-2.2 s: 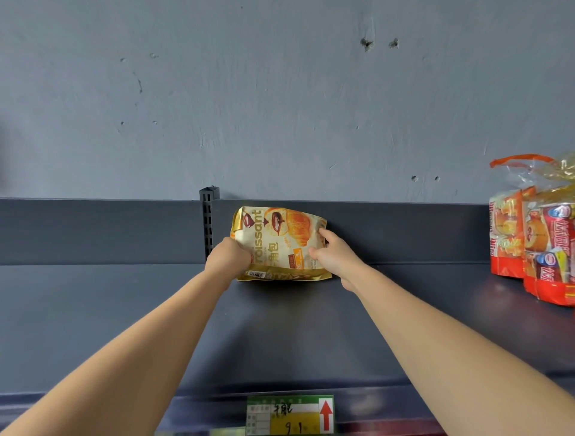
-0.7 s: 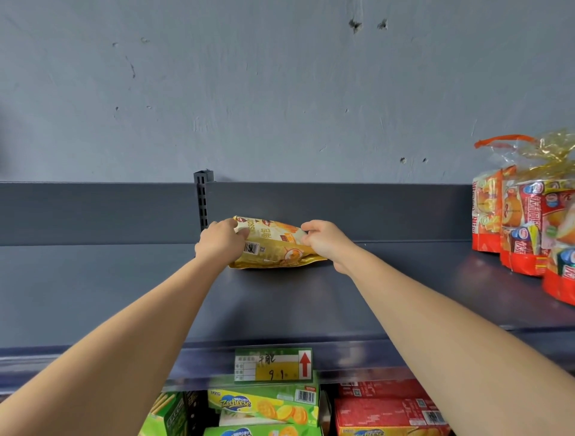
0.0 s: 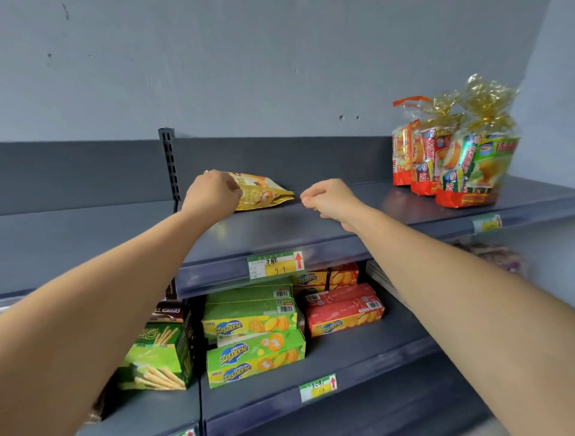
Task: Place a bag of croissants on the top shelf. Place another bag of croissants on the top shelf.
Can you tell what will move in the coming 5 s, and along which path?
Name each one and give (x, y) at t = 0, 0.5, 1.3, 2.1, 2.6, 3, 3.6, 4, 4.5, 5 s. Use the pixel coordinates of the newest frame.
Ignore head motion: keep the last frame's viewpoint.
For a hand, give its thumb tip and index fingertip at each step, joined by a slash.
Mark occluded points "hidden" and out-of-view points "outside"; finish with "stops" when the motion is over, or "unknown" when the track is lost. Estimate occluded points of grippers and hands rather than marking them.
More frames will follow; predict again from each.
yellow croissant bag: hidden hidden outside outside outside outside outside outside outside (358, 265)
left hand: (235, 187)/(236, 190) (303, 242)/(306, 245) outside outside outside outside outside outside outside/(458, 430) (309, 238)/(310, 232)
right hand: (305, 202)/(300, 197) (370, 268)/(362, 259) outside outside outside outside outside outside outside (411, 277)/(413, 259)

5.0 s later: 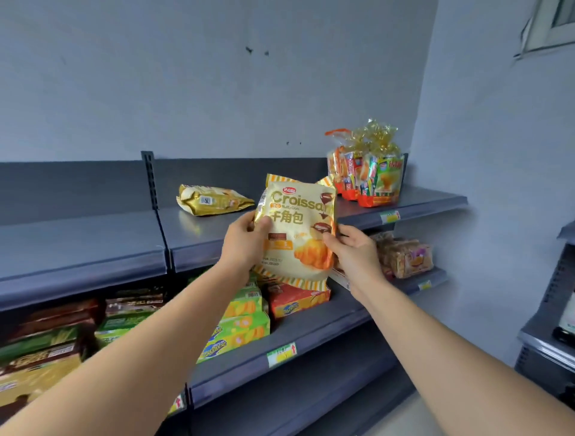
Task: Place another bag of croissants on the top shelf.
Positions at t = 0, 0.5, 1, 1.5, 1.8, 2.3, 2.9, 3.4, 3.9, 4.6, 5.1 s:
yellow croissant bag: (213, 200) (208, 200) (204, 199) (203, 200) (202, 188) (196, 181) (189, 168) (174, 168) (186, 152) (194, 150) (194, 150)
yellow croissant bag: (296, 232) (252, 182) (244, 187) (241, 189) (238, 182) (235, 176) (221, 184) (209, 183) (202, 190) stops
left hand: (267, 214)/(267, 213) (225, 167)/(230, 172) (197, 198)/(192, 201) (203, 194)/(187, 191) (197, 180)/(183, 165) (183, 169)/(174, 152) (191, 168)/(167, 139) (181, 167)/(180, 163) (165, 171)/(170, 178) (185, 171)/(180, 173) (180, 175)/(176, 178)
right hand: (324, 234)/(326, 225) (282, 176)/(275, 171) (268, 172)/(264, 171) (261, 175)/(258, 172) (259, 169)/(256, 166) (257, 164)/(253, 161) (246, 180)/(244, 175) (235, 178)/(234, 174) (223, 176)/(226, 180) (223, 176)/(226, 183) (222, 179)/(227, 185)

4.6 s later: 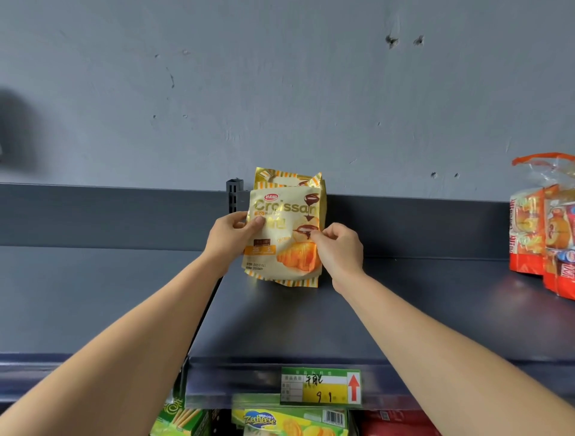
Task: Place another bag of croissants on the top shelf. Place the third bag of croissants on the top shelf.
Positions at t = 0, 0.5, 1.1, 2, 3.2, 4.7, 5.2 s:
yellow croissant bag: (283, 234) (284, 240) (284, 244) (256, 251) stops
left hand: (263, 214)/(259, 215) (255, 220)/(251, 222) (255, 230)/(241, 219) (239, 250)/(245, 244) unknown
right hand: (315, 226)/(318, 239) (313, 231)/(318, 243) (318, 239)/(324, 247) (314, 269)/(314, 270) unknown

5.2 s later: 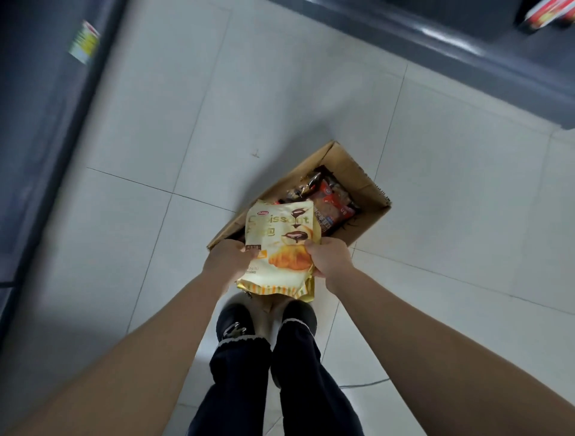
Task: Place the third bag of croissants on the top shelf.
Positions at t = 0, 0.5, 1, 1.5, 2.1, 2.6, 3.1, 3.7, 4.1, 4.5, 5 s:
yellow croissant bag: (279, 249) (220, 187) hidden hidden hidden hidden hidden hidden hidden hidden hidden
left hand: (256, 246)/(245, 246) (129, 217)/(166, 222) unknown
right hand: (307, 238)/(307, 245) (291, 159)/(320, 161) unknown

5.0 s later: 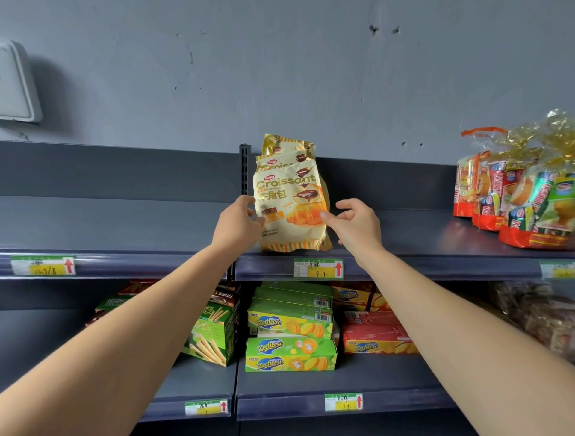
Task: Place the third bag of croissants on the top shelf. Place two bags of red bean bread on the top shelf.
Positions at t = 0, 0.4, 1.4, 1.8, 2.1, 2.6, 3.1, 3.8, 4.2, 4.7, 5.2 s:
left hand: (262, 214)/(252, 196) (266, 248)/(273, 244) outside outside outside outside outside outside outside outside outside
right hand: (322, 210)/(335, 202) (332, 252)/(340, 241) outside unknown

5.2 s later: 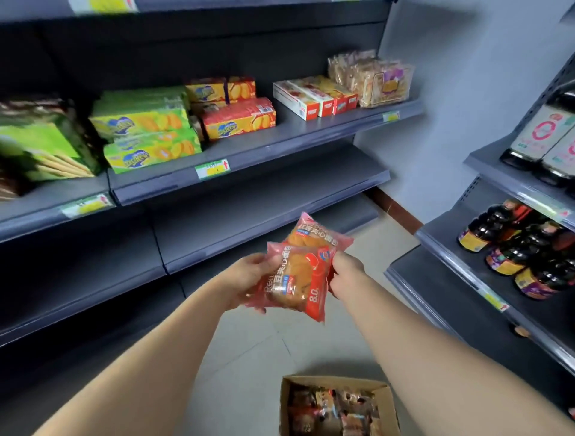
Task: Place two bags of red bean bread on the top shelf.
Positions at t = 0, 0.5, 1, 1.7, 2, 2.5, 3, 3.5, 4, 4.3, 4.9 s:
red bean bread packet: (293, 280) (162, 221) outside outside outside outside outside outside outside outside outside
red bean bread packet: (316, 239) (191, 170) outside outside outside outside outside outside outside outside outside
left hand: (289, 258)/(282, 265) (131, 226)/(131, 225) outside outside outside outside outside outside outside outside outside
right hand: (320, 254)/(319, 257) (213, 209)/(210, 200) outside outside outside outside outside outside outside outside outside

